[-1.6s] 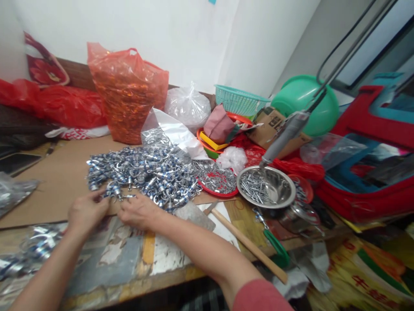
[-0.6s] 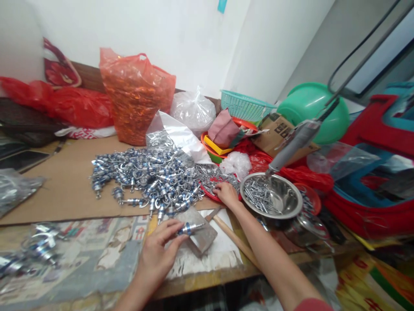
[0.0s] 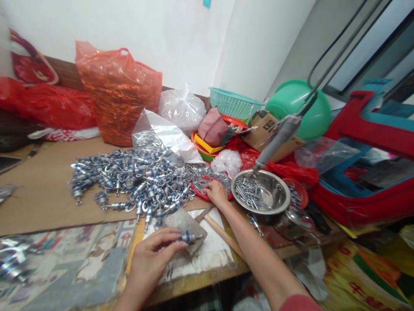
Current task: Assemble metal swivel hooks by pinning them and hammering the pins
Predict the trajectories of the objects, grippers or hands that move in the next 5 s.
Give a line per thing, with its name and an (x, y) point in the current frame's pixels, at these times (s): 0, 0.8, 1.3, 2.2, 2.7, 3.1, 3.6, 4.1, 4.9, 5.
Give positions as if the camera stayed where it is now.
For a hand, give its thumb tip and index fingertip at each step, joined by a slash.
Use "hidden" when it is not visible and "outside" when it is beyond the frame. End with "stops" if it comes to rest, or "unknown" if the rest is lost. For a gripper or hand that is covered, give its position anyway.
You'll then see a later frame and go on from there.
wooden-handled hammer: (226, 238) (226, 238) (226, 238) (226, 238) (226, 238) (226, 238) (226, 238) (226, 238) (230, 243) (232, 246)
silver and blue swivel hook: (188, 238) (179, 237) (191, 240) (186, 252) (187, 259) (181, 245) (181, 250) (179, 246) (181, 249) (181, 249)
left hand: (183, 240)/(182, 236) (183, 242)/(178, 225) (180, 241)/(182, 242) (180, 252)/(182, 262) (182, 246)/(184, 236) (179, 243)/(173, 219) (182, 242)/(172, 216) (180, 243)/(169, 215) stops
right hand: (204, 188)/(204, 189) (185, 236)/(184, 228) (194, 246)/(188, 235) (200, 255)/(185, 246) (185, 268)/(184, 263) (213, 193)/(209, 192) (213, 191)/(207, 187) (188, 246)/(181, 248) (221, 234)/(219, 223) (225, 237)/(222, 230)

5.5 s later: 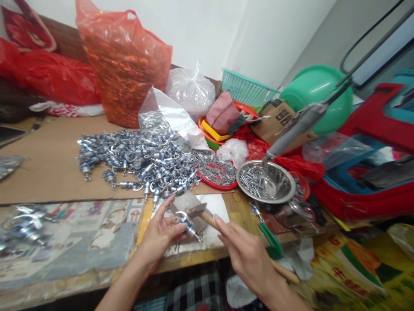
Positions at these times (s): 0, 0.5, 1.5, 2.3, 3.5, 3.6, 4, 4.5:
wooden-handled hammer: (241, 242) (237, 225) (241, 226) stops
left hand: (190, 222)/(174, 196) (187, 223)/(186, 219) (192, 222)/(190, 208) (191, 222)/(194, 219) (188, 221)/(189, 228) (189, 221)/(189, 228) (190, 220)/(179, 199) (190, 217)/(178, 196)
right hand: (225, 239)/(211, 218) (224, 203)/(219, 199) (195, 217)/(192, 217) (195, 224)/(200, 209) (203, 236)/(190, 232) (199, 237)/(189, 231) (198, 224)/(193, 220) (213, 175)/(210, 174)

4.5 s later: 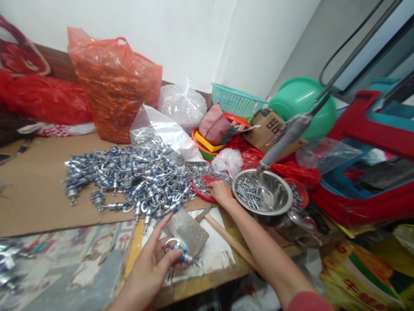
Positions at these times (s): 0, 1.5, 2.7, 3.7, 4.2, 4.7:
wooden-handled hammer: (234, 244) (234, 244) (236, 246) (236, 262) stops
silver and blue swivel hook: (184, 255) (183, 252) (184, 252) (184, 251) (187, 247) (189, 246)
left hand: (183, 241)/(171, 216) (180, 246)/(165, 215) (181, 246)/(164, 216) (179, 244)/(180, 247) (182, 249)/(185, 239) (182, 251)/(186, 247)
right hand: (209, 188)/(206, 187) (187, 243)/(182, 245) (228, 245)/(222, 225) (221, 205)/(213, 201) (217, 191)/(214, 192) (198, 219)/(193, 221)

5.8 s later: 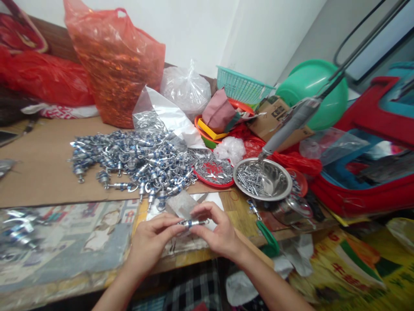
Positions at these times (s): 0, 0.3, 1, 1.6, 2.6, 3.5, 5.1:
wooden-handled hammer: (239, 236) (239, 236) (239, 236) (239, 236) (239, 236) (235, 240) (219, 213)
silver and blue swivel hook: (190, 223) (187, 227) (183, 229) (183, 225) (182, 226) (183, 227) hidden
left hand: (183, 226)/(186, 226) (185, 224)/(186, 229) (186, 227)/(177, 202) stops
right hand: (191, 229)/(193, 215) (200, 236)/(187, 235) (213, 179)/(206, 175) (210, 175)/(208, 172) (194, 206)/(187, 200) (224, 238)/(207, 219) (193, 158)/(195, 154)

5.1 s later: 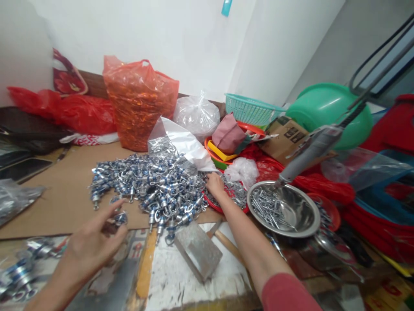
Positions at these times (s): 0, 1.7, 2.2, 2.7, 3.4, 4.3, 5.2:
silver and blue swivel hook: hidden hidden hidden (189, 234) (192, 249) (197, 256) (201, 257)
right hand: (204, 181)/(206, 177) (179, 163)/(184, 165) (182, 172)/(184, 165) (201, 176)/(198, 170) (232, 183)/(229, 183) (234, 191)/(236, 187) (242, 198)/(242, 192)

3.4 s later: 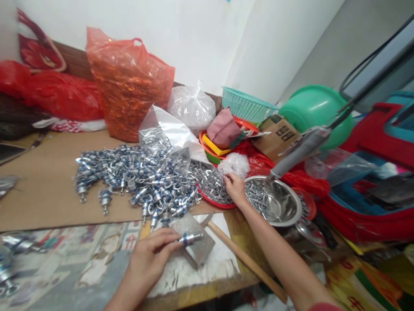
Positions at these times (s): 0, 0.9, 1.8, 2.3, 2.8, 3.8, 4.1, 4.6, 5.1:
silver and blue swivel hook: (188, 238) (192, 245) (196, 245) (196, 244) (191, 247) (195, 248) (191, 248) (192, 248) (195, 253)
left hand: (179, 240)/(184, 240) (182, 244)/(187, 246) (187, 244)/(193, 245) (188, 244)/(193, 244) (181, 248)/(186, 249) (185, 248)/(186, 235) (185, 247)/(187, 236) (185, 248)/(192, 243) (190, 251)/(191, 253)
right hand: (225, 176)/(222, 177) (226, 184)/(229, 180) (233, 191)/(234, 185) (250, 197)/(247, 185) (230, 183)/(225, 177) (205, 217)/(202, 214) (194, 244)/(194, 238) (196, 245)/(197, 231) (207, 268)/(194, 263)

